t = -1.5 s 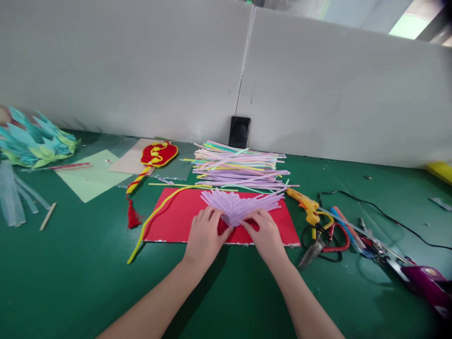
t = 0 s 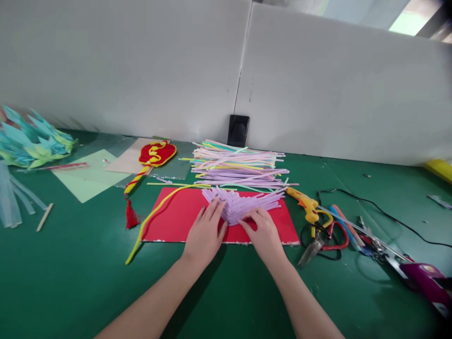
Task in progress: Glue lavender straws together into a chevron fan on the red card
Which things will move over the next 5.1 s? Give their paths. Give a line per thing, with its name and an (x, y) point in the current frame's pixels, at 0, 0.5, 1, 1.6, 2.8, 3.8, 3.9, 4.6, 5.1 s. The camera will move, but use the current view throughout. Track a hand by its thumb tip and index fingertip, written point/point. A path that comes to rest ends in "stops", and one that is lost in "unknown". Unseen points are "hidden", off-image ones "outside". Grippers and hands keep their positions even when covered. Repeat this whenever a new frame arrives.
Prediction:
yellow hot glue gun: (304, 201) (304, 201) (304, 202) (316, 196) (299, 206) (269, 205) (270, 205) (278, 209) (274, 212)
left hand: (223, 221)/(226, 203) (224, 221)/(230, 208) (227, 224)/(229, 208) (228, 225)/(229, 210) (233, 229)/(231, 212) (233, 229)/(231, 230) (234, 229)/(231, 230) (226, 220)/(231, 211) (225, 221)/(230, 213)
right hand: (242, 220)/(242, 221) (294, 201)/(293, 203) (305, 200)/(310, 213) (316, 202)/(320, 208) (286, 214)/(299, 206) (273, 221)/(275, 210) (274, 221)/(276, 211) (277, 226)/(285, 218) (272, 229)/(283, 218)

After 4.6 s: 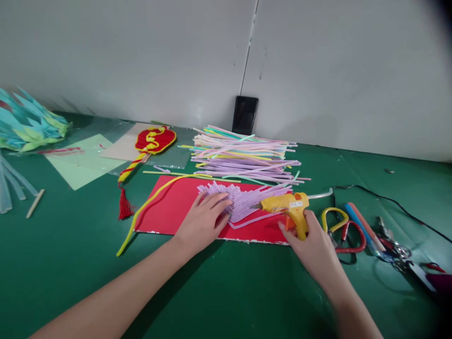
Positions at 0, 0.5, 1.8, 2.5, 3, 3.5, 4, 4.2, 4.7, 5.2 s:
yellow hot glue gun: (290, 206) (284, 210) (275, 219) (275, 219) (279, 218) (286, 215) (282, 216) (282, 216) (283, 215) (286, 214)
right hand: (285, 225)/(293, 215) (279, 227)/(292, 216) (279, 234)/(282, 222) (281, 234)/(281, 221) (284, 233)/(284, 221) (291, 232)/(291, 220) (288, 232)/(287, 221) (287, 232)/(287, 221) (287, 231)/(288, 220) (292, 231)/(291, 220)

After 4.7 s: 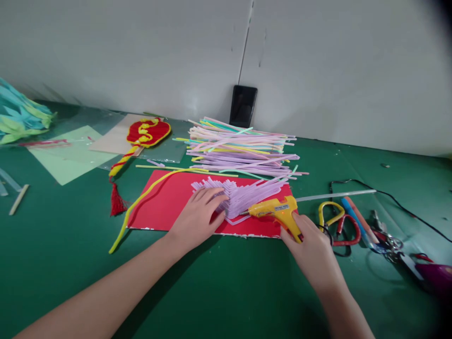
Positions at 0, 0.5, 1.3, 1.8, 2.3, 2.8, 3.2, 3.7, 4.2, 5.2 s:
yellow hot glue gun: (280, 210) (283, 208) (289, 207) (292, 208) (296, 206) (300, 206) (303, 206) (305, 206) (321, 203) (325, 191)
left hand: (223, 211)/(230, 201) (223, 211)/(229, 201) (223, 211)/(229, 200) (223, 211)/(229, 201) (223, 211)/(229, 201) (224, 211)/(230, 201) (223, 211)/(230, 200) (223, 211)/(229, 201) (224, 211)/(229, 200) (229, 221)/(231, 212)
right hand: (284, 226)/(285, 215) (289, 225)/(288, 214) (293, 224)/(294, 213) (295, 223)/(296, 213) (297, 223)/(300, 213) (300, 222)/(301, 213) (302, 221)/(305, 213) (304, 222)/(308, 213) (309, 215)/(318, 215) (321, 190)/(326, 190)

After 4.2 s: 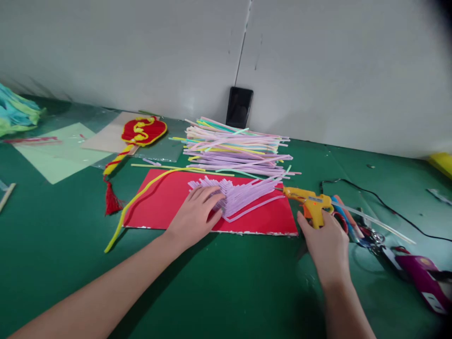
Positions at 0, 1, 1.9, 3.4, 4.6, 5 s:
yellow hot glue gun: (312, 202) (316, 190) (320, 194) stops
left hand: (220, 209)/(226, 199) (226, 220)/(228, 210) (224, 219)/(229, 212) stops
right hand: (301, 213)/(309, 213) (312, 190)/(317, 189) (266, 199)/(262, 197) stops

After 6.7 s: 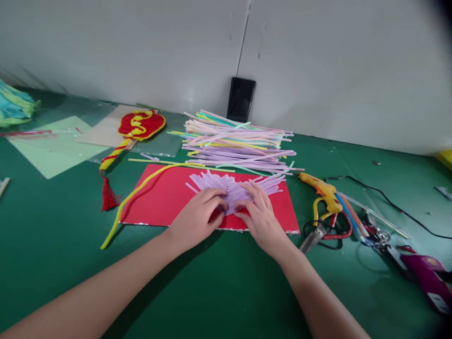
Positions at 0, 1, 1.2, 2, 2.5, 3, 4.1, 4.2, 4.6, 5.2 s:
right hand: (239, 211)/(234, 209) (243, 208)/(239, 205) (246, 207)/(241, 204) (264, 198)/(258, 197) (272, 195)/(266, 192) (275, 194)/(269, 192) (285, 190)/(280, 186) (283, 190)/(278, 186) (276, 192)/(271, 190) (272, 192)/(268, 191)

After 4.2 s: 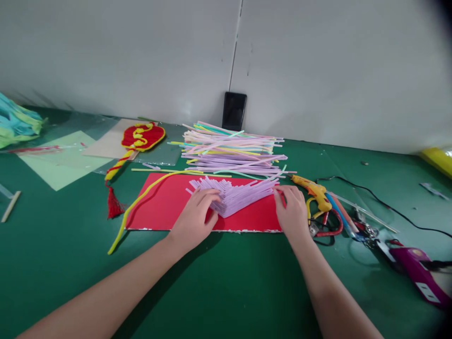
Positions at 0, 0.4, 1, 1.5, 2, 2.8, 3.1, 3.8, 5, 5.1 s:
lavender straw chevron fan: (230, 197) (229, 199) (234, 199) (224, 208) (214, 211) (225, 198) (202, 200) (225, 205) (219, 205) (219, 206)
yellow hot glue gun: (315, 191) (315, 191) (315, 191) (315, 191) (315, 191) (315, 191) (315, 191) (315, 191) (325, 186) (335, 184)
left hand: (214, 211)/(222, 204) (207, 204)/(217, 195) (226, 200)/(232, 185) (220, 193)/(220, 193) (220, 203)/(222, 200) (217, 190)/(215, 186) (196, 203)/(198, 201) (219, 187)/(225, 183) (212, 178)/(213, 182) (212, 178)/(213, 183)
right hand: (277, 192)/(272, 189) (271, 194)/(266, 193) (267, 195)/(263, 194) (267, 195)/(262, 194) (270, 194)/(265, 194) (273, 193)/(267, 188) (272, 196)/(265, 191) (286, 192)/(280, 188) (330, 198)/(332, 197) (335, 197)/(339, 196)

